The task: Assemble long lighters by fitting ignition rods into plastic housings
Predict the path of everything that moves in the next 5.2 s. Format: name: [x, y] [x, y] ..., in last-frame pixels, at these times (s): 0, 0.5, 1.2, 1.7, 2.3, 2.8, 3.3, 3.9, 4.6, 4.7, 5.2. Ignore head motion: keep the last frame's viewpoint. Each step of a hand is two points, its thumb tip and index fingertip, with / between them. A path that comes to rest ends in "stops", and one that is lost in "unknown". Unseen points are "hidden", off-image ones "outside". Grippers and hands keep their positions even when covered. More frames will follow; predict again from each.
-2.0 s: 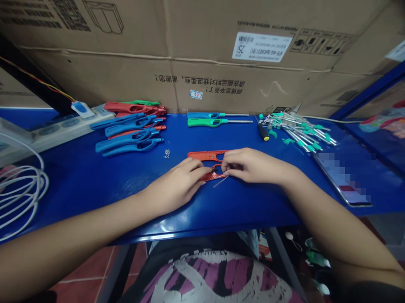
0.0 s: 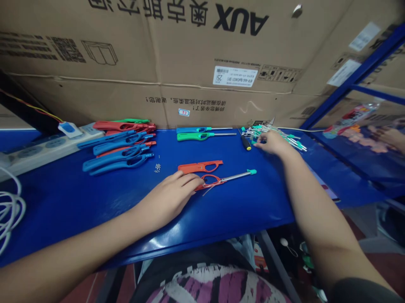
orange lighter housing with ignition rod: [206, 183] [205, 183] [205, 182] [205, 182] [205, 182] [200, 185] [200, 184] [198, 185] stops
small green plastic trigger: hidden [228, 159] [227, 155] [227, 155] [227, 154] [206, 181] [208, 178] [202, 180] stops
left hand: [194, 191]/[205, 186] [194, 188]/[200, 183] [194, 188]/[201, 183] [195, 188]/[201, 183] [193, 190]/[201, 184] [194, 190]/[200, 183] [193, 190]/[199, 181] stops
right hand: [255, 145]/[257, 145] [233, 160]/[233, 159] [228, 152]/[228, 157] [225, 156]/[231, 159] [231, 157]/[233, 158] [216, 182]/[216, 185] [216, 177]/[216, 182] [211, 180]/[212, 185] [211, 181]/[211, 186] stops

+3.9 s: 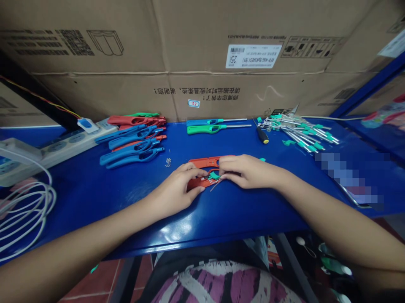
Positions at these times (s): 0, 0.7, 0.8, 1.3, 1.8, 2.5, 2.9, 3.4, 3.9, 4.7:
left hand: [203, 185]/[209, 176] [202, 187]/[208, 175] [203, 187]/[209, 173] [204, 183]/[209, 175] [203, 177]/[207, 175] [203, 177]/[210, 174] [205, 178]/[213, 173] stops
right hand: [223, 176]/[224, 181] [223, 177]/[223, 182] [223, 177]/[223, 183] [222, 180]/[223, 183] [220, 178]/[225, 180] [218, 182]/[217, 167] [219, 184]/[214, 173] [218, 182]/[213, 173] [218, 183]/[213, 171] [218, 181]/[216, 176]

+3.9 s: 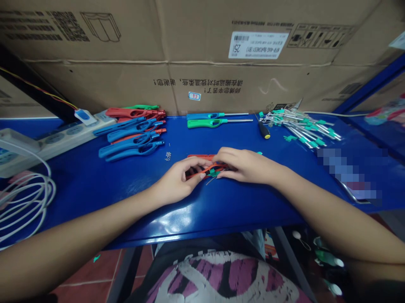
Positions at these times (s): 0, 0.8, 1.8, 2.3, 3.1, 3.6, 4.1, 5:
left hand: [206, 174]/[213, 165] [205, 175]/[209, 173] [205, 175]/[207, 168] [203, 170]/[209, 165] [204, 171]/[214, 164] [204, 180]/[214, 166] [200, 181]/[217, 174] [202, 178]/[216, 170]
right hand: [218, 177]/[213, 165] [218, 175]/[216, 170] [214, 175]/[212, 163] [231, 169]/[228, 164] [227, 173]/[224, 171] [227, 173]/[230, 172] [227, 171]/[224, 170] [225, 171]/[225, 176]

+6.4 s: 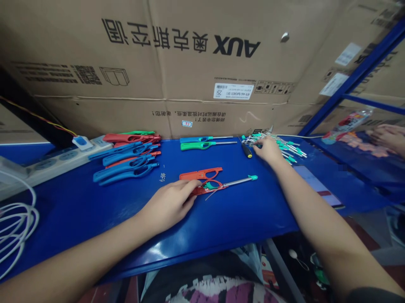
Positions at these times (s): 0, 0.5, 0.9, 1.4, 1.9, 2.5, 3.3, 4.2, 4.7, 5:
orange lighter housing with ignition rod: [207, 189] [207, 188] [207, 189] [200, 191] [201, 195] [203, 193] stops
small silver metal lever strip: hidden hidden hidden [193, 176] [193, 174] [195, 178] [197, 184] [192, 188] stops
left hand: [194, 196]/[201, 189] [194, 196]/[201, 189] [195, 197]/[203, 190] [201, 180]/[205, 178] [200, 179]/[196, 183] [197, 177]/[201, 186] [202, 187]/[199, 187] [201, 189]/[200, 187] stops
right hand: [254, 146]/[253, 145] [256, 151]/[252, 151] [255, 151]/[258, 155] [197, 191]/[202, 188] [218, 200]/[213, 199] [220, 198]/[214, 202] [208, 181]/[210, 179] [206, 184]/[206, 186] stops

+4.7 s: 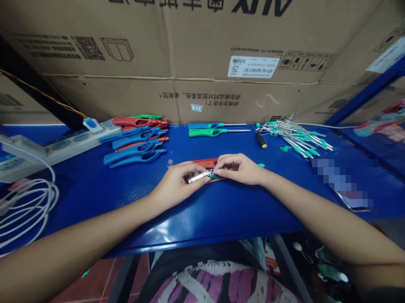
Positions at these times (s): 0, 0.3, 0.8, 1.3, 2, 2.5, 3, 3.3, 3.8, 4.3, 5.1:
left hand: [209, 179]/[208, 176] [209, 180]/[209, 177] [211, 180]/[212, 178] [209, 179]/[210, 176] [211, 179]/[212, 177] [210, 181]/[211, 177] [211, 179]/[213, 175] [206, 184]/[205, 179] [202, 182]/[202, 182] stops
right hand: [215, 173]/[214, 176] [214, 173]/[213, 176] [212, 175]/[213, 178] [214, 172]/[215, 174] [213, 172]/[214, 175] [212, 171]/[214, 176] [213, 173]/[214, 176] [215, 165]/[211, 164] [214, 167]/[210, 164] [219, 186]/[206, 181] [221, 186]/[206, 181]

